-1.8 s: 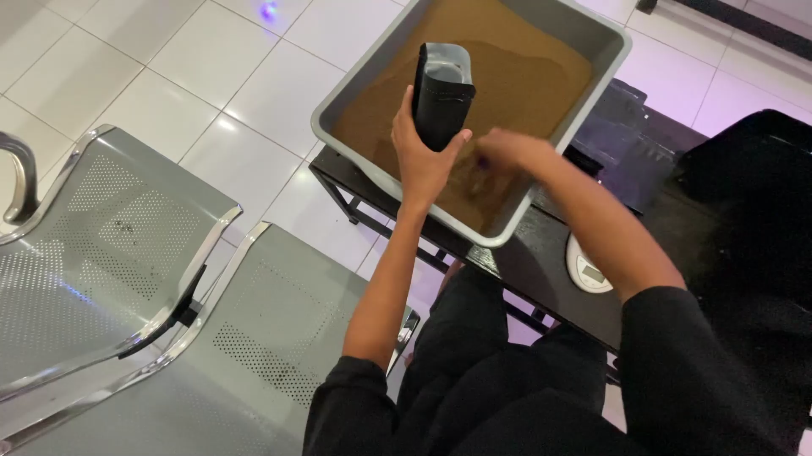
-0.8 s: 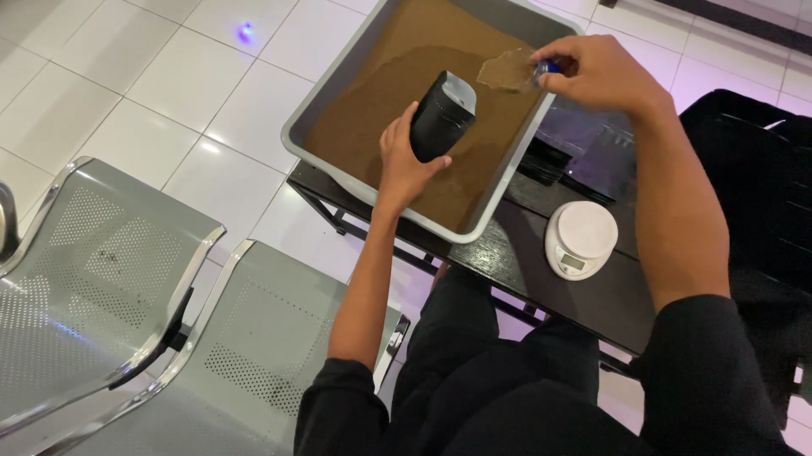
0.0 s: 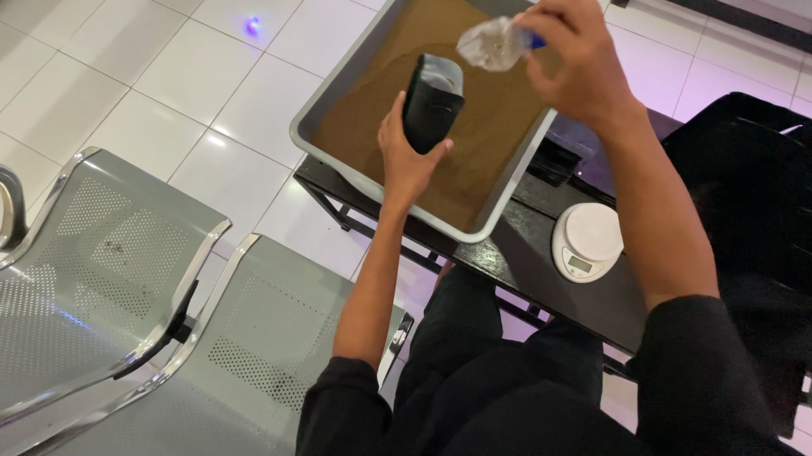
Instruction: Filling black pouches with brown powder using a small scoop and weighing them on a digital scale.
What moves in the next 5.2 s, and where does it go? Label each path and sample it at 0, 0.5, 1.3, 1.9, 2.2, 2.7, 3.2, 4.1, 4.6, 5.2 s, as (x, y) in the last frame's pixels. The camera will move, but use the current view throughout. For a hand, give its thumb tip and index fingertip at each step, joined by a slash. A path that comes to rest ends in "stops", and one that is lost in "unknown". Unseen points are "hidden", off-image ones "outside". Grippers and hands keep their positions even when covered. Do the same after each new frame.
black stand-up pouch: (431, 105) (415, 99) (428, 104) (454, 122) (453, 122) (427, 106) (403, 100) (429, 111) (435, 118) (411, 100)
clear plastic bottle scoop with blue cap: (499, 43) (450, 158) (498, 101) (497, 86) (479, 95) (506, 76) (435, 177) (502, 60) (461, 83) (448, 139)
left hand: (448, 144)/(403, 93) (441, 130)/(384, 92) (446, 142)/(399, 96) (457, 162)/(434, 105) (457, 163)/(434, 106) (445, 141)/(406, 98) (431, 131)/(380, 99) (438, 149)/(410, 102) (441, 155)/(418, 105) (432, 129)/(386, 92)
right hand: (526, 52)/(517, 20) (459, 164)/(467, 163) (519, 106)/(507, 93) (518, 91)/(505, 68) (497, 97)/(476, 85) (525, 82)/(516, 56) (436, 191)/(432, 182) (535, 67)/(519, 49) (481, 88)/(462, 71) (457, 139)/(455, 135)

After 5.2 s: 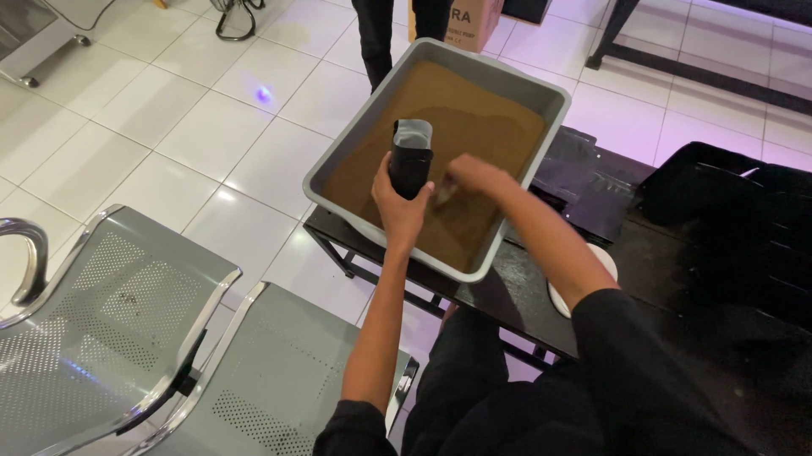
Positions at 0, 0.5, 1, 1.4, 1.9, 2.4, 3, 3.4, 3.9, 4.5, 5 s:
black stand-up pouch: (410, 158) (409, 160) (431, 175) (432, 181) (404, 164) (389, 162) (401, 161) (428, 170) (432, 177) (422, 170) (406, 166)
clear plastic bottle scoop with blue cap: (445, 190) (450, 186) (489, 144) (458, 152) (475, 121) (423, 204) (453, 177) (490, 124) (456, 147) (460, 122) (443, 217)
left hand: (430, 183)/(387, 152) (430, 188)/(387, 156) (438, 212)/(414, 166) (436, 217)/(421, 170) (425, 190)/(389, 160) (417, 177)/(366, 162) (422, 185)/(381, 157) (433, 203)/(415, 163) (440, 208)/(424, 167) (438, 198)/(417, 166) (436, 184)/(392, 157)
right hand: (454, 190)/(452, 186) (455, 191)/(451, 183) (509, 148)/(502, 135) (474, 153)/(460, 143) (494, 130)/(489, 106) (429, 207)/(424, 197) (467, 180)/(460, 168) (513, 127)/(502, 117) (480, 149)/(462, 134) (483, 124)/(468, 112) (452, 213)/(432, 177)

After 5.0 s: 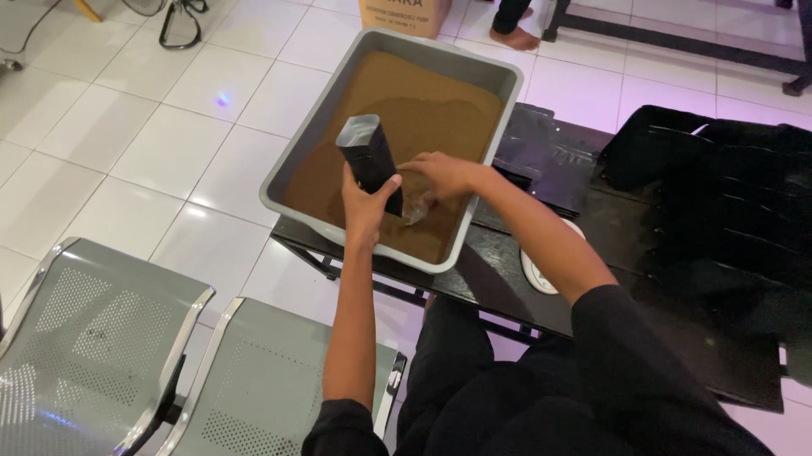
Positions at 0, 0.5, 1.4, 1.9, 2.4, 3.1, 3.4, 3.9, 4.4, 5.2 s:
black stand-up pouch: (370, 160) (375, 146) (442, 134) (564, 182) (556, 211) (556, 213) (556, 213) (556, 213) (556, 213) (545, 223)
left hand: (403, 174)/(355, 152) (403, 171)/(349, 141) (411, 145)/(407, 139) (534, 186)/(531, 179) (526, 215)/(524, 205) (495, 209)/(502, 202) (485, 211)/(497, 202) (477, 211)/(488, 203) (490, 216)/(489, 213) (583, 256)/(515, 206)
right hand: (424, 201)/(399, 167) (381, 197)/(383, 144) (433, 174)/(472, 116) (541, 219)/(582, 167) (538, 242)/(572, 195) (574, 259)/(613, 201) (574, 265)/(607, 211) (578, 258)/(604, 220) (572, 257)/(595, 225) (569, 269)/(578, 241)

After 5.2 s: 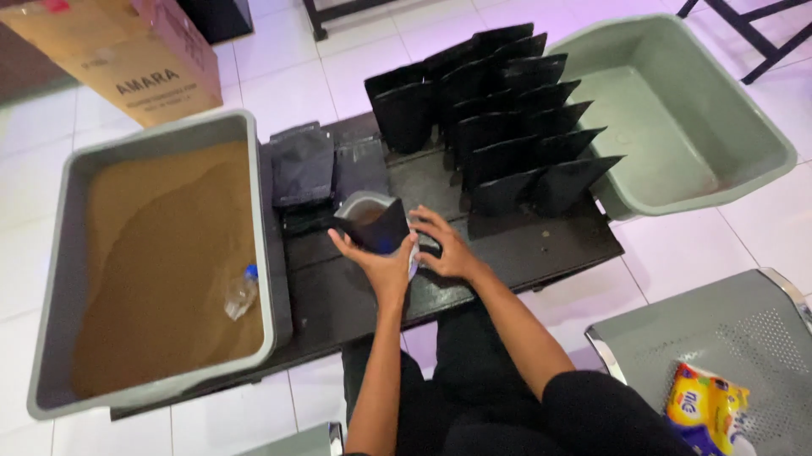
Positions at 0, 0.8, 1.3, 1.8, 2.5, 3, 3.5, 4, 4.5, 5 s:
black stand-up pouch: (374, 227) (367, 203) (256, 234) (223, 255) (218, 260) (213, 261) (212, 261) (210, 263) (271, 217) (381, 215)
left hand: (417, 238)/(332, 234) (408, 234)/(364, 192) (268, 244)/(235, 232) (190, 271)/(189, 270) (185, 279)/(188, 281) (183, 280)/(186, 275) (183, 278)/(182, 278) (195, 270)/(169, 265) (318, 214)/(209, 214) (369, 231)/(339, 204)
right hand: (411, 258)/(407, 226) (402, 270)/(406, 200) (306, 269)/(303, 221) (252, 274)/(248, 234) (245, 274)/(238, 241) (246, 277)/(242, 241) (244, 273)/(238, 240) (262, 290)/(255, 239) (321, 264)/(319, 221) (401, 239)/(393, 207)

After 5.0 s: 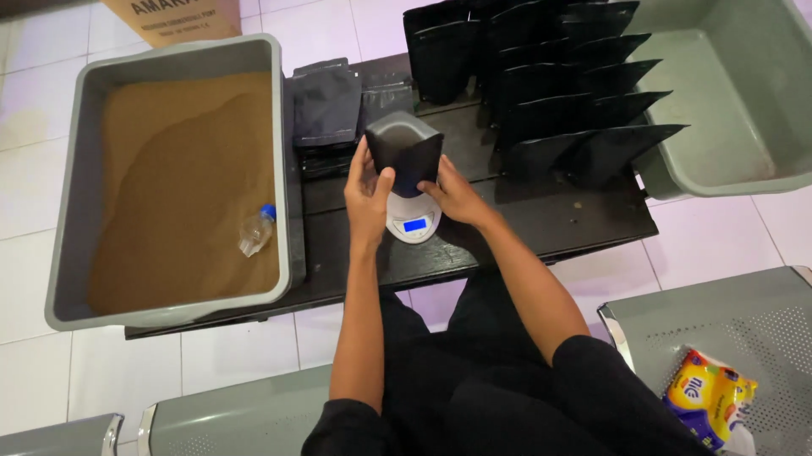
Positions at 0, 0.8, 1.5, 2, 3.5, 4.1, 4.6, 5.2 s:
black stand-up pouch: (405, 156) (403, 161) (403, 161) (373, 145) (222, 182) (232, 180) (244, 179) (297, 153)
left hand: (393, 168)/(365, 137) (341, 203)/(336, 191) (364, 197)/(342, 177) (378, 163)/(348, 150) (222, 220)/(227, 217) (217, 214)/(219, 202) (223, 211)/(220, 208) (262, 170)/(248, 157)
right hand: (421, 185)/(417, 150) (451, 172)/(447, 150) (439, 176)/(443, 160) (421, 166)/(426, 145) (264, 205)/(259, 151) (265, 206)/(265, 155) (275, 203)/(275, 153) (336, 169)/(331, 150)

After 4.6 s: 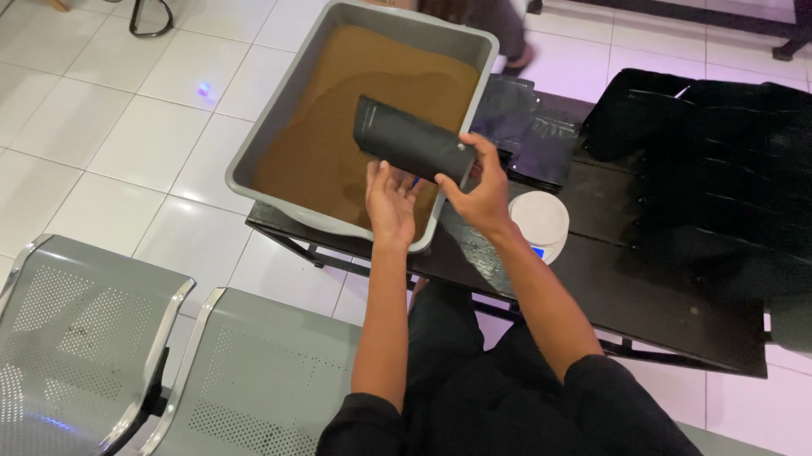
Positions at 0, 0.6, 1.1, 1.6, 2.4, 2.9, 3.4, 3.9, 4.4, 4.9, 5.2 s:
black stand-up pouch: (414, 143) (467, 143) (540, 186) (538, 193) (538, 193) (547, 190) (498, 135) (410, 149) (410, 151) (408, 152) (415, 150)
left hand: (384, 161)/(372, 157) (439, 143)/(432, 127) (519, 184)/(516, 170) (491, 197)/(490, 173) (465, 203)/(467, 192) (533, 199)/(526, 173) (479, 155)/(472, 137) (387, 171)/(386, 168) (392, 172)/(394, 170) (396, 174)/(393, 163) (397, 171)/(387, 156)
right hand: (438, 174)/(466, 134) (493, 171)/(498, 154) (558, 205)/(560, 194) (568, 225)/(581, 198) (572, 235)/(579, 217) (563, 212)/(573, 202) (514, 195)/(553, 148) (440, 182)/(465, 147) (442, 175)/(459, 141) (437, 174)/(454, 141) (447, 176)/(462, 148)

